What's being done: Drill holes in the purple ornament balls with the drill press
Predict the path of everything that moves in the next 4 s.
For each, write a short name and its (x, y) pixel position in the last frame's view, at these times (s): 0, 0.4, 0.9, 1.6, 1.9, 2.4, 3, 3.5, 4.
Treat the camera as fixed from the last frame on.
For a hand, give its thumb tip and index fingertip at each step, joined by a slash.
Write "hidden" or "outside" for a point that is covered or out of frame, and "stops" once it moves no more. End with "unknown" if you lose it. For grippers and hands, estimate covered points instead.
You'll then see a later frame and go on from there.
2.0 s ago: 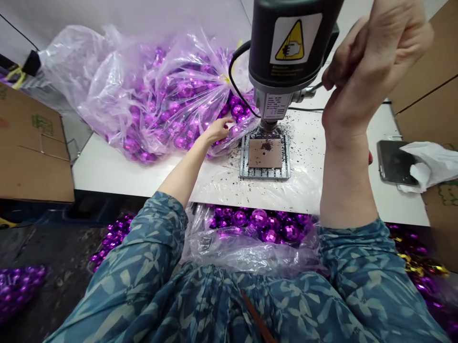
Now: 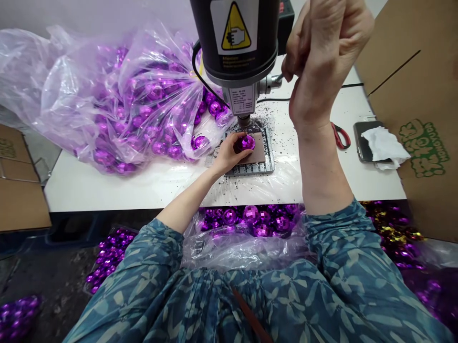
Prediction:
purple faceted ornament ball: (248, 143) (248, 143) (247, 144) (238, 173) (231, 232) stops
purple faceted ornament ball: (201, 144) (201, 144) (201, 144) (201, 144) (201, 144) (202, 130) (238, 140) (246, 143) (247, 143)
drill press feed lever: (286, 75) (285, 83) (281, 93) (281, 74) (279, 73) (280, 71) (285, 74) (286, 74) (284, 78)
left hand: (251, 151)/(246, 135) (252, 152)/(245, 136) (252, 152)/(244, 138) (247, 178)/(240, 169) (223, 187)/(228, 185) (207, 130)/(205, 121) (241, 141)/(237, 132) (249, 152)/(243, 136) (252, 150)/(244, 136)
right hand: outside/(300, 40) (320, 40)/(283, 43) (300, 80)/(297, 124) outside/(305, 39) outside/(306, 31) outside/(294, 26) outside/(299, 36) outside/(303, 42) outside/(299, 58)

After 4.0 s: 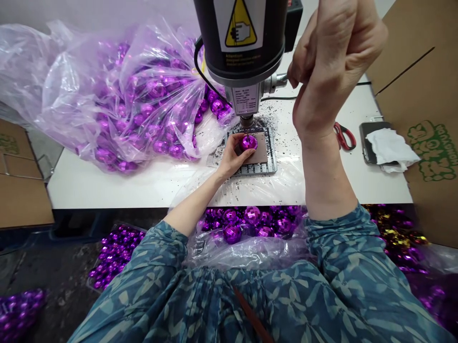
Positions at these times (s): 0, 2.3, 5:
drill press feed lever: (291, 77) (289, 60) (296, 45)
left hand: (254, 150)/(246, 135) (204, 130)/(212, 127) (275, 178)/(276, 180)
right hand: outside/(307, 56) outside outside

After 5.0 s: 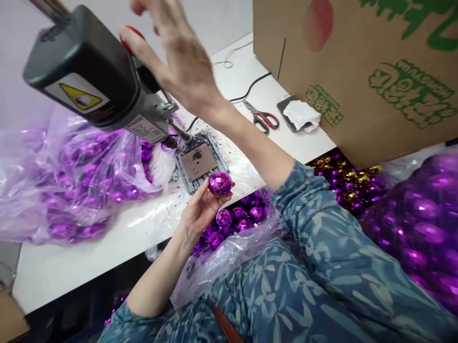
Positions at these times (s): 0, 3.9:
purple faceted ornament ball: (220, 184) (192, 157)
drill press feed lever: (154, 76) (150, 88)
left hand: (210, 176)/(220, 176) (201, 159)/(188, 154)
right hand: (103, 39)/(109, 8) outside/(125, 38)

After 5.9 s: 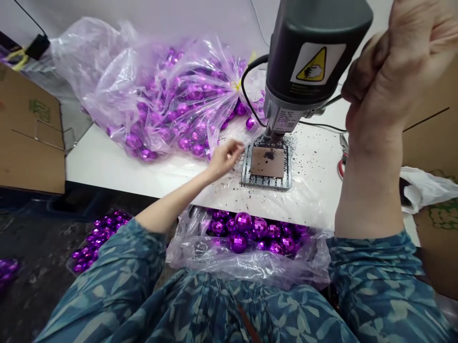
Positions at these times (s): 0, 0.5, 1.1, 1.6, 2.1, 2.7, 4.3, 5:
purple faceted ornament ball: hidden (242, 114) (251, 152) (264, 155) (269, 157) (269, 157) (220, 221) (220, 221)
drill press feed lever: (336, 99) (342, 94) (338, 99) (338, 101) (339, 106) (328, 121) (333, 104) (336, 104)
left hand: (242, 149)/(244, 150) (250, 111)/(246, 109) (258, 154)/(251, 147) (267, 159)/(262, 149) (271, 166)/(266, 151) (271, 166)/(266, 151) (239, 183)/(241, 183) unknown

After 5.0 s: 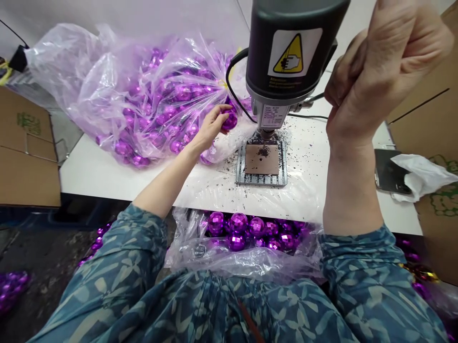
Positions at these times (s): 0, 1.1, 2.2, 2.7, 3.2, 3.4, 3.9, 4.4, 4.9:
purple faceted ornament ball: hidden (264, 154) (263, 155) (256, 162) (300, 234) stops
purple faceted ornament ball: hidden hidden hidden hidden hidden hidden (234, 121) (251, 149) (257, 149)
drill press feed lever: (321, 95) (324, 101) (313, 120) (322, 97) (323, 96) (325, 96) stops
right hand: outside/(370, 67) (413, 18)/(356, 74) (317, 135)/(318, 156) (369, 6)/(366, 50) outside/(359, 62) outside/(366, 61) outside/(366, 62) (435, 7)/(355, 64) outside/(348, 73)

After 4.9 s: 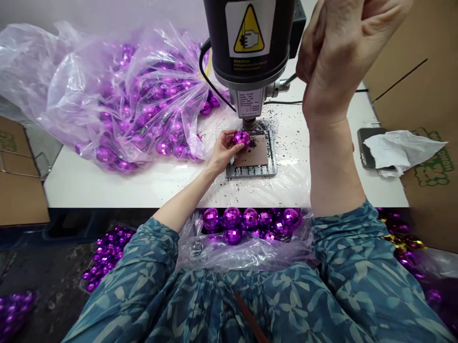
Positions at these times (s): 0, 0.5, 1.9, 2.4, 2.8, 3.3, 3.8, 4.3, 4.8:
purple faceted ornament ball: (241, 140) (250, 146) (249, 146) (245, 151) (265, 235) (261, 232) stops
purple faceted ornament ball: hidden hidden hidden hidden hidden hidden (206, 104) (212, 109) (218, 122)
drill press feed lever: (293, 77) (293, 78) (290, 99) (294, 77) (294, 75) (294, 71) stops
left hand: (244, 143)/(236, 132) (253, 157)/(248, 137) (254, 155)/(247, 139) (252, 159)/(241, 144) (267, 244)/(273, 231) (207, 113)/(206, 109) (211, 113)/(211, 104) (214, 101)/(211, 105) (210, 108)/(216, 111)
right hand: outside/(315, 46) outside/(330, 31) (302, 103)/(301, 132) outside/(323, 43) unknown

